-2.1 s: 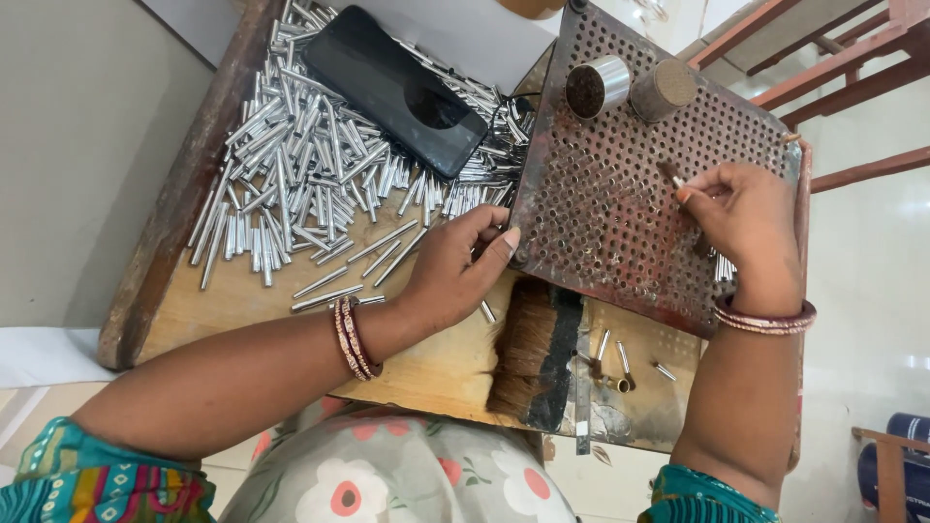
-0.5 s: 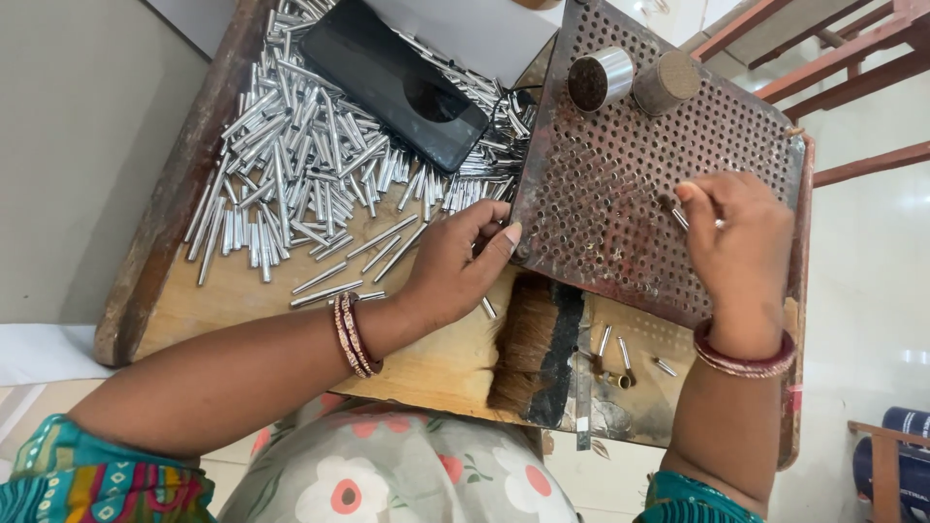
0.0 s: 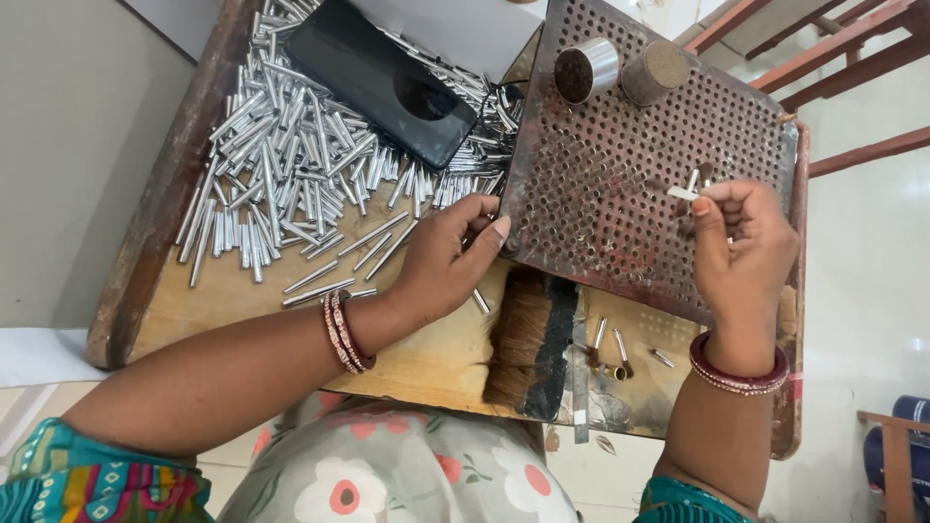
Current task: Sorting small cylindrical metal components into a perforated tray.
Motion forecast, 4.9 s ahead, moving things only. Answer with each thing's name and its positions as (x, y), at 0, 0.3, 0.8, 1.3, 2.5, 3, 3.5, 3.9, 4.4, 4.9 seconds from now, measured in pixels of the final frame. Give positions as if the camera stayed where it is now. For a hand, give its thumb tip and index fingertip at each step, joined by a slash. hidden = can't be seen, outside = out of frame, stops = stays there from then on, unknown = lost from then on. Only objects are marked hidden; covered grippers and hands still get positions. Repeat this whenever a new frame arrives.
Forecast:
small metal ferrule with brown bristles: (680, 193) (655, 195) (643, 194) hidden hidden hidden hidden hidden hidden hidden
small metal ferrule with brown bristles: (693, 179) (693, 179) (694, 177) (696, 175) (655, 203) hidden hidden hidden hidden hidden
small metal ferrule with brown bristles: hidden hidden hidden hidden hidden hidden (653, 223) (653, 223) (625, 200) (623, 203)
right hand: (703, 193)/(710, 196) (679, 188)/(687, 196) (649, 171)/(675, 181) (688, 192)/(710, 174) (681, 191)/(687, 204) (728, 193)/(747, 191) (662, 244)/(671, 221) (667, 231)/(675, 208) (645, 202)/(646, 192) (649, 196)/(654, 196)

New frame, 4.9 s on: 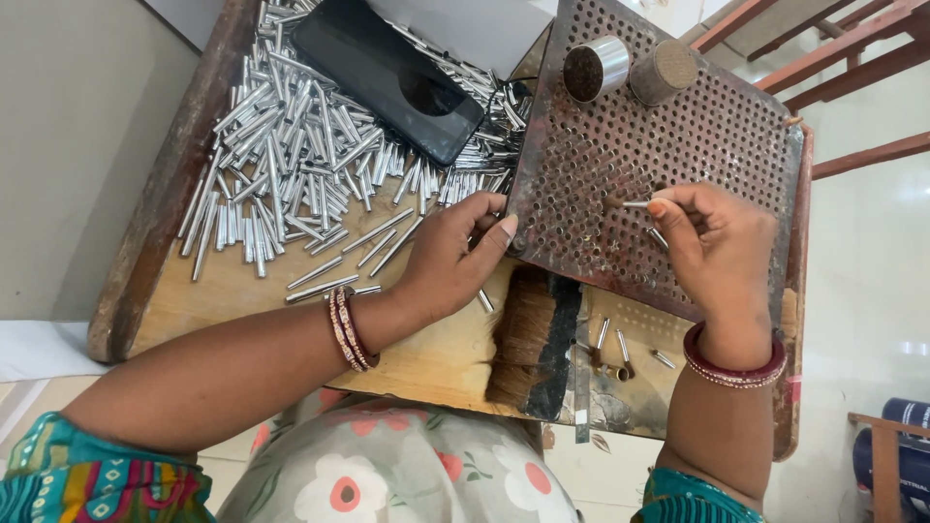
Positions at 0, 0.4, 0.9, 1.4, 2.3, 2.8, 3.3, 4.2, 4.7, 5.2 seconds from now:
small metal ferrule with brown bristles: hidden hidden (660, 205) (653, 214) (622, 216) hidden hidden hidden hidden hidden
small metal ferrule with brown bristles: hidden hidden (666, 197) (666, 197) (659, 204) (655, 208) (632, 204) hidden hidden hidden
small metal ferrule with brown bristles: hidden hidden hidden hidden hidden hidden hidden (679, 209) (664, 205) (646, 207)
right hand: (657, 197)/(662, 196) (626, 170)/(651, 196) (660, 244)/(659, 223) (674, 218)/(677, 202) (644, 184)/(649, 204) (676, 207)/(680, 196) (642, 181)/(671, 215) (691, 216)/(698, 218) (685, 203)/(687, 200) (654, 186)/(677, 202)

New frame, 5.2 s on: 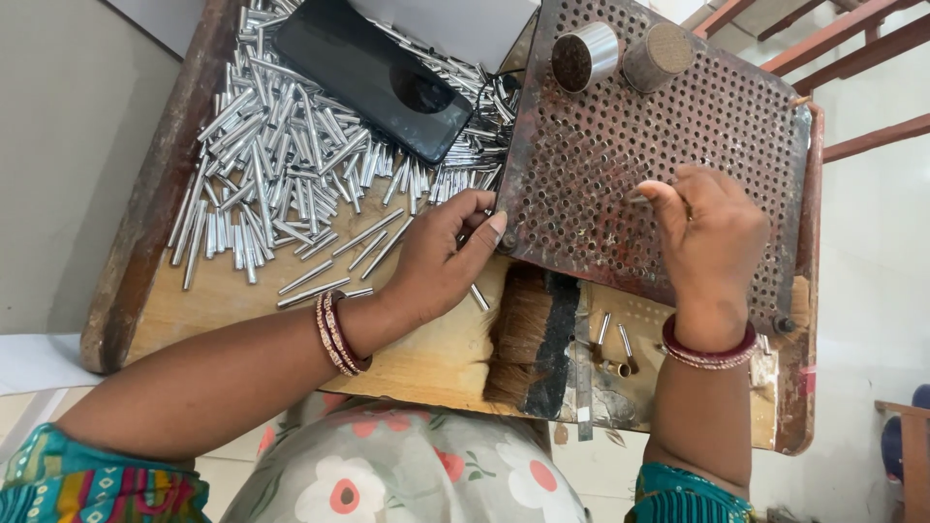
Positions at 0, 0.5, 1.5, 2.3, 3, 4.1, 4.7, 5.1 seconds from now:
small metal ferrule with brown bristles: hidden (677, 200) (655, 207) hidden hidden hidden hidden hidden
small metal ferrule with brown bristles: hidden hidden hidden (715, 234) (670, 227) (611, 203) hidden hidden
small metal ferrule with brown bristles: hidden hidden hidden (727, 226) (687, 222) hidden (638, 221) (625, 232)
small metal ferrule with brown bristles: hidden hidden hidden (749, 223) (722, 211) stops
right hand: (646, 177)/(672, 193) (685, 214)/(698, 213) (675, 192)/(688, 200) (727, 256)/(747, 252) (677, 245)/(690, 240) (611, 186)/(657, 201) (659, 198)/(668, 211) (644, 226)/(654, 217)

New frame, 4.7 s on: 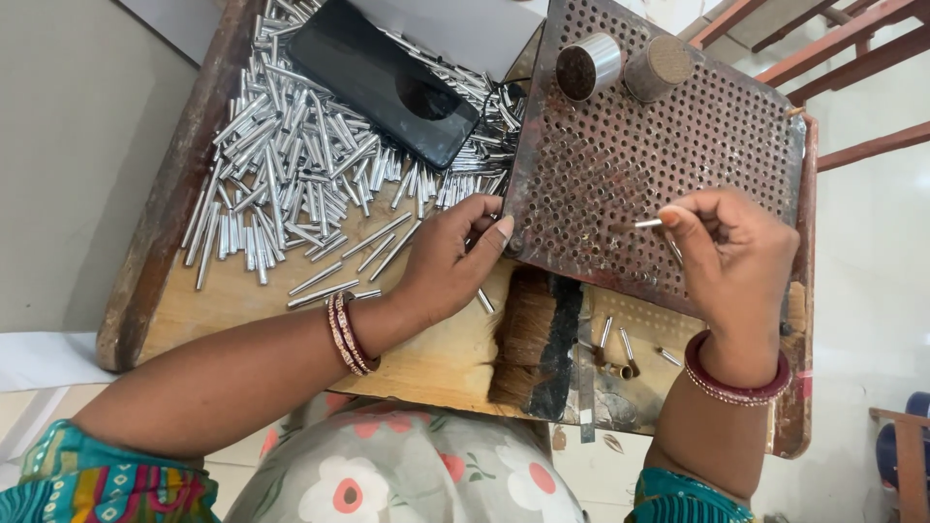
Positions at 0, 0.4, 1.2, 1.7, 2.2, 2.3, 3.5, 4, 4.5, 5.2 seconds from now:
small metal ferrule with brown bristles: (673, 247) (673, 247) (673, 247) (674, 224) (624, 250) (623, 252) hidden hidden hidden hidden
small metal ferrule with brown bristles: hidden hidden hidden (688, 216) (688, 216) (688, 216) (691, 218) (631, 220) (609, 224) hidden
right hand: (665, 202)/(673, 215) (650, 229)/(660, 220) (686, 206)/(689, 212) (684, 244)/(695, 246) (645, 248)/(652, 241) (647, 249)/(654, 242) (700, 229)/(714, 232) (653, 214)/(662, 213) (614, 212)/(654, 232) (735, 230)/(743, 230)

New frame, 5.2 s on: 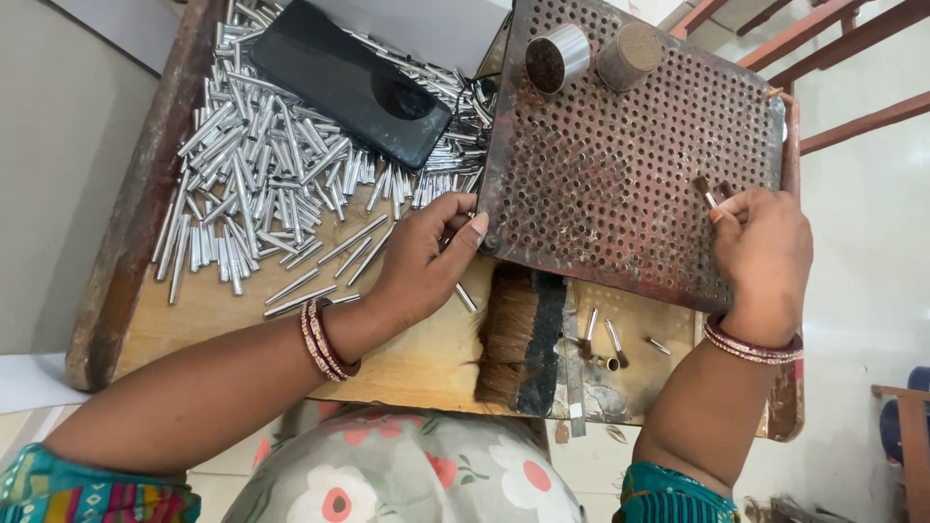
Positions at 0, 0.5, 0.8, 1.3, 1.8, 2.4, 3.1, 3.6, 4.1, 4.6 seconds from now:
small metal ferrule with brown bristles: (709, 198) (620, 202) (608, 217) (600, 202) (587, 204) hidden hidden hidden hidden hidden
small metal ferrule with brown bristles: (728, 192) (728, 192) (728, 192) (728, 192) (728, 192) (736, 198) (612, 206) (597, 204) hidden hidden
right hand: (717, 215)/(725, 215) (647, 193)/(649, 195) (639, 204)/(652, 210) (635, 200)/(640, 190) (602, 192)/(632, 203) (746, 215)/(751, 218) (638, 197)/(647, 200) (588, 187)/(641, 204) (592, 173)/(639, 211) (658, 220)/(692, 232)

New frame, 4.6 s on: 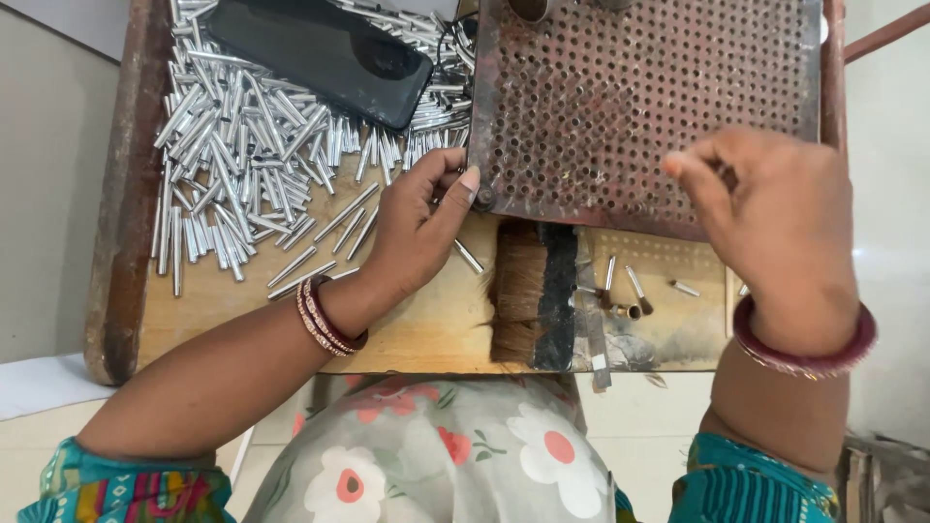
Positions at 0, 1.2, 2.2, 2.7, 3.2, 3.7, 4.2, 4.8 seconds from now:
small metal ferrule with brown bristles: (636, 286) (644, 149) (636, 138) (636, 157) (618, 145) hidden hidden hidden
small metal ferrule with brown bristles: (609, 278) (609, 278) (609, 278) (609, 278) (609, 278) (626, 226) (646, 165) (632, 142)
right hand: (661, 147)/(704, 157) (669, 150)/(672, 147) (662, 131)/(676, 141) (661, 145)/(676, 146) (615, 104)/(651, 137) (579, 295)/(588, 281) (674, 144)/(679, 147) (655, 126)/(664, 130)

